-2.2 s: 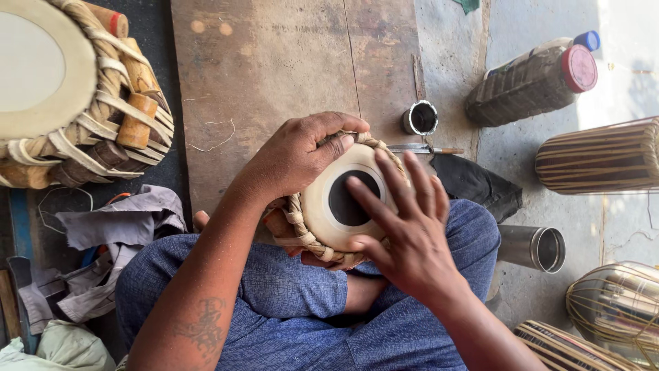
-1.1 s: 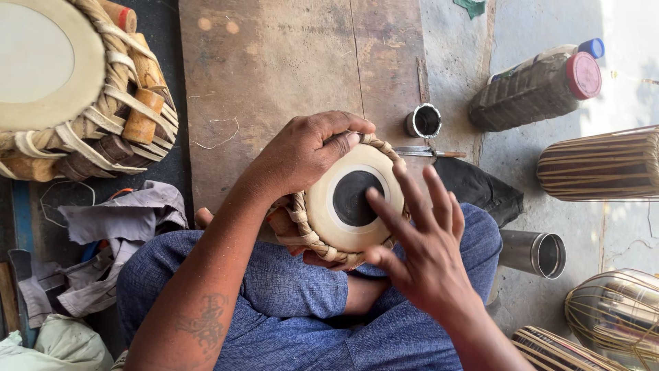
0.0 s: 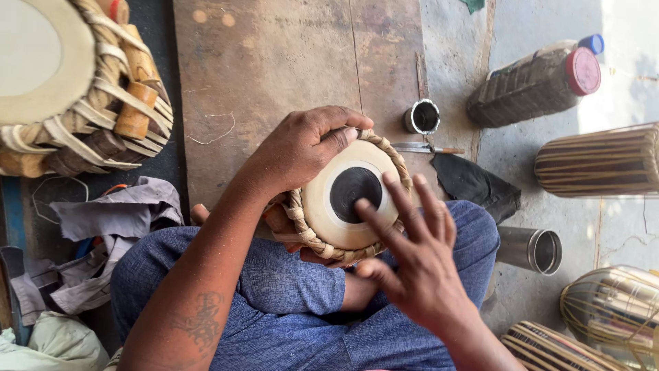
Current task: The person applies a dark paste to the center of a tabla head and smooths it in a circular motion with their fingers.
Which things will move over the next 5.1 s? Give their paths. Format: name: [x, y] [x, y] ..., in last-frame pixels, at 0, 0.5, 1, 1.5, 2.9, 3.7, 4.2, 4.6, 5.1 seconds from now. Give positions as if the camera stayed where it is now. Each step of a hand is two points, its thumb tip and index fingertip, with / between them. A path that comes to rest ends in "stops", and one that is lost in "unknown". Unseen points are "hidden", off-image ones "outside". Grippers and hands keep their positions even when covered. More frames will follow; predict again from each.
left hand: [356, 131]/[367, 124] [355, 131]/[366, 124] [353, 129]/[364, 122] [354, 120]/[354, 113] [350, 130]/[353, 126] [361, 136]/[370, 131] stops
right hand: [353, 268]/[360, 203] [347, 270]/[356, 205] [344, 265]/[354, 202] [358, 272]/[359, 206] [351, 241]/[359, 182] [362, 247]/[367, 185] [362, 238]/[371, 180] [347, 235]/[356, 177] [346, 235]/[357, 178]

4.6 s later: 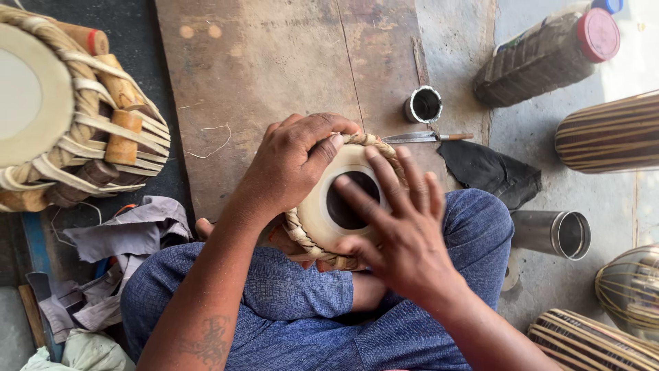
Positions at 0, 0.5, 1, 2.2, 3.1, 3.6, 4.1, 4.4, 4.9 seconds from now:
left hand: [344, 139]/[354, 130] [342, 139]/[354, 131] [340, 139]/[350, 132] [348, 143]/[358, 129] [335, 134]/[328, 129] [344, 142]/[351, 123] [336, 136]/[348, 122] [332, 138]/[344, 126] [334, 135]/[343, 125]
right hand: [338, 246]/[343, 183] [337, 245]/[345, 184] [340, 245]/[350, 187] [351, 246]/[354, 188] [350, 242]/[358, 185] [344, 276]/[342, 206] [346, 274]/[346, 206] [360, 267]/[363, 198] [362, 266]/[364, 199]

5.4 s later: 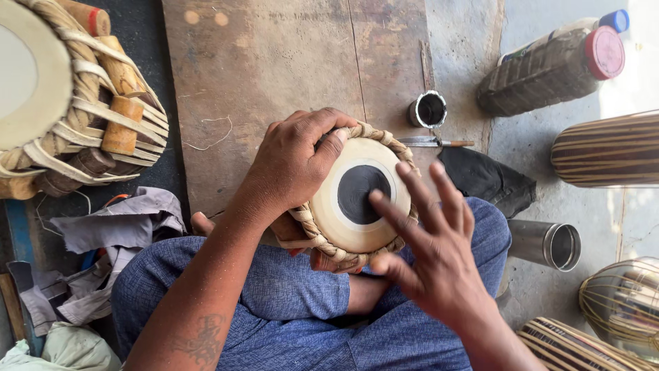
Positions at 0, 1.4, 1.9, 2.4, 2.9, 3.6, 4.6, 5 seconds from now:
left hand: [341, 133]/[350, 123] [347, 133]/[356, 114] stops
right hand: [366, 266]/[372, 195] [344, 270]/[341, 203] [346, 280]/[346, 210] [348, 280]/[351, 208] [345, 275]/[348, 206] [346, 237]/[355, 175] [347, 232]/[358, 171] [339, 236]/[352, 174]

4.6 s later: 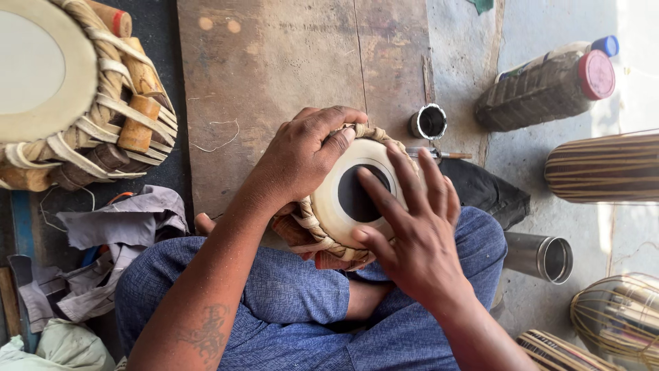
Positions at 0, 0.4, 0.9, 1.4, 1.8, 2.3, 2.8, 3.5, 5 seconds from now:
left hand: [350, 131]/[361, 117] [351, 132]/[361, 117] [351, 131]/[360, 117] [343, 119]/[329, 113] [348, 132]/[357, 123] stops
right hand: [350, 232]/[362, 175] [342, 236]/[355, 178] [343, 234]/[361, 175] [393, 203]/[396, 153] [350, 282]/[348, 214] [348, 280]/[352, 210] [341, 279]/[349, 209] [333, 243]/[347, 179] [339, 239]/[353, 177]

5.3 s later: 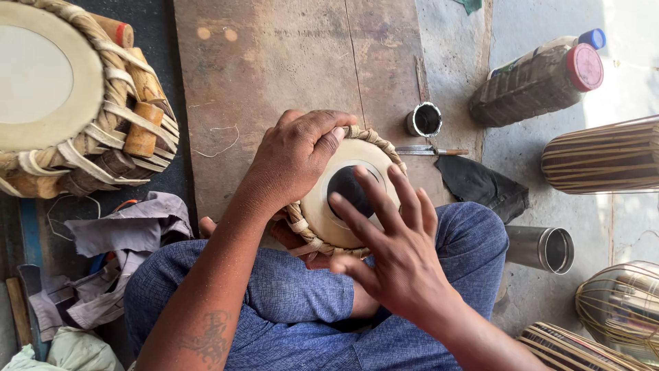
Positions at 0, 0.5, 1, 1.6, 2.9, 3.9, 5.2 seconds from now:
right hand: [331, 266]/[337, 200] [332, 262]/[338, 198] [332, 257]/[340, 195] [348, 257]/[362, 185] [341, 255]/[344, 191] [338, 257]/[348, 189] [366, 241]/[379, 179]

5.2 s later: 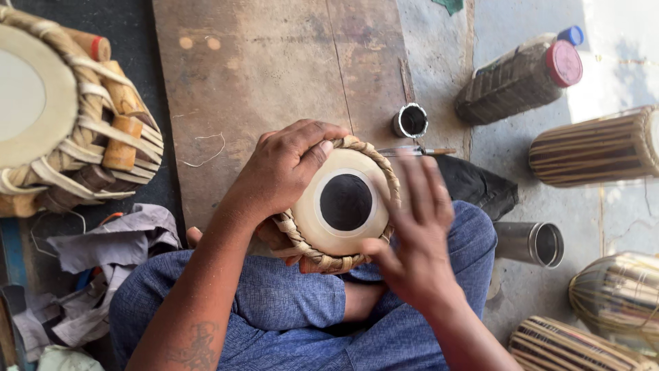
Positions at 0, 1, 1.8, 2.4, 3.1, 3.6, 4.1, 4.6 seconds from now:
left hand: [327, 144]/[341, 134] [327, 142]/[341, 130] [328, 141]/[342, 129] [324, 141]/[335, 129] [334, 146]/[343, 135] [330, 144]/[341, 134] [320, 142]/[318, 134] [329, 140]/[341, 126]
right hand: [353, 247]/[364, 184] [332, 256]/[337, 183] [330, 269]/[335, 192] [328, 283]/[333, 206] [357, 264]/[362, 189] [344, 274]/[350, 202] [355, 261]/[362, 185] [344, 270]/[346, 195]

